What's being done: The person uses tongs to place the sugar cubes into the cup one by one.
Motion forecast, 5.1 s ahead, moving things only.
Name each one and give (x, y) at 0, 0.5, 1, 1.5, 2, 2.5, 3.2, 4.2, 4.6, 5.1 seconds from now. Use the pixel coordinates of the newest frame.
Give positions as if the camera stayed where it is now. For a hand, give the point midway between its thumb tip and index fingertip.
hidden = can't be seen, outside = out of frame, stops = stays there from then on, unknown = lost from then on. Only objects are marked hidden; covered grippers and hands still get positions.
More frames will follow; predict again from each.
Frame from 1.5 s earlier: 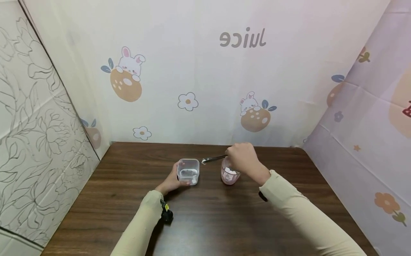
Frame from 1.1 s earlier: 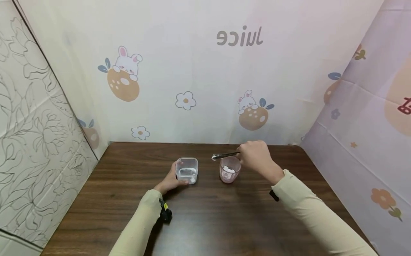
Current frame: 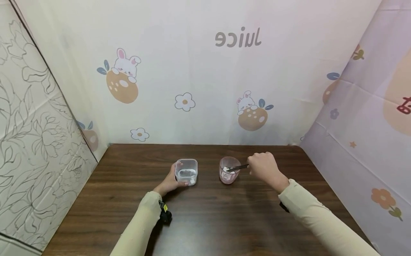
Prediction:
metal tongs: (240, 168) (237, 169) (238, 167) (238, 157) (222, 156) (204, 160) (195, 167) (192, 171) stops
right hand: (259, 168) (255, 170) (257, 168) (258, 160) (242, 158) (223, 160) (211, 159) (200, 160) stops

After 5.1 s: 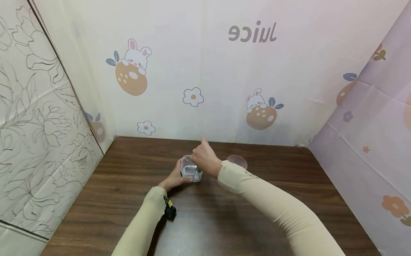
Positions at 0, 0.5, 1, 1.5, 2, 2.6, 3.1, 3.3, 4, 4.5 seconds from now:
metal tongs: (198, 170) (198, 169) (199, 169) (199, 166) (202, 162) (216, 154) (230, 151) (235, 151) (251, 158) (250, 163)
white sugar cube: hidden hidden hidden hidden (196, 168) (204, 158) (216, 155) (220, 154) (236, 161) (236, 166)
right hand: (207, 159) (207, 159) (208, 159) (211, 157) (220, 155) (240, 153) (254, 152) (258, 152) (271, 160) (270, 166)

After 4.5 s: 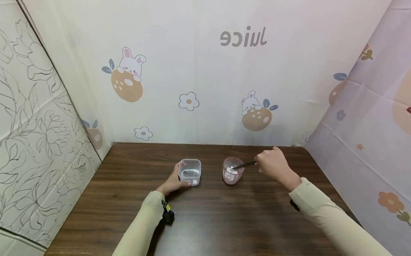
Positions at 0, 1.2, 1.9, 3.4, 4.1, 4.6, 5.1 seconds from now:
metal tongs: (246, 164) (236, 158) (206, 162) (194, 173) (195, 171) (196, 170) (197, 166)
white sugar cube: (195, 182) (195, 182) (195, 182) (195, 182) (193, 178) (192, 176) (191, 171)
right hand: (266, 166) (258, 159) (226, 161) (203, 164) (203, 166) (209, 163) (215, 159)

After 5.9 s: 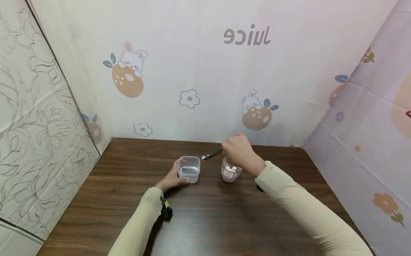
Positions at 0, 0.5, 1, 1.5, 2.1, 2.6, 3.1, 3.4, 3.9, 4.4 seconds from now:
metal tongs: (215, 154) (231, 151) (243, 158) (241, 165) (241, 166) (243, 164) (240, 170) (234, 178) (224, 189) (220, 193)
white sugar cube: (204, 157) (218, 154) (230, 160) (228, 168) (228, 168) hidden hidden hidden hidden hidden
right hand: (236, 153) (252, 153) (262, 160) (259, 166) (260, 167) (262, 166) (259, 171) (253, 179) (240, 190) (236, 194)

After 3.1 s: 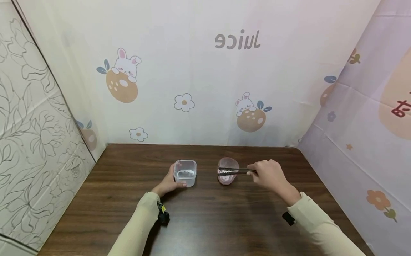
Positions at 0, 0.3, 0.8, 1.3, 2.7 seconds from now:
metal tongs: (235, 171) (229, 180) (220, 191) (217, 195) (217, 197)
right hand: (254, 172) (248, 180) (236, 192) (232, 196) (233, 200)

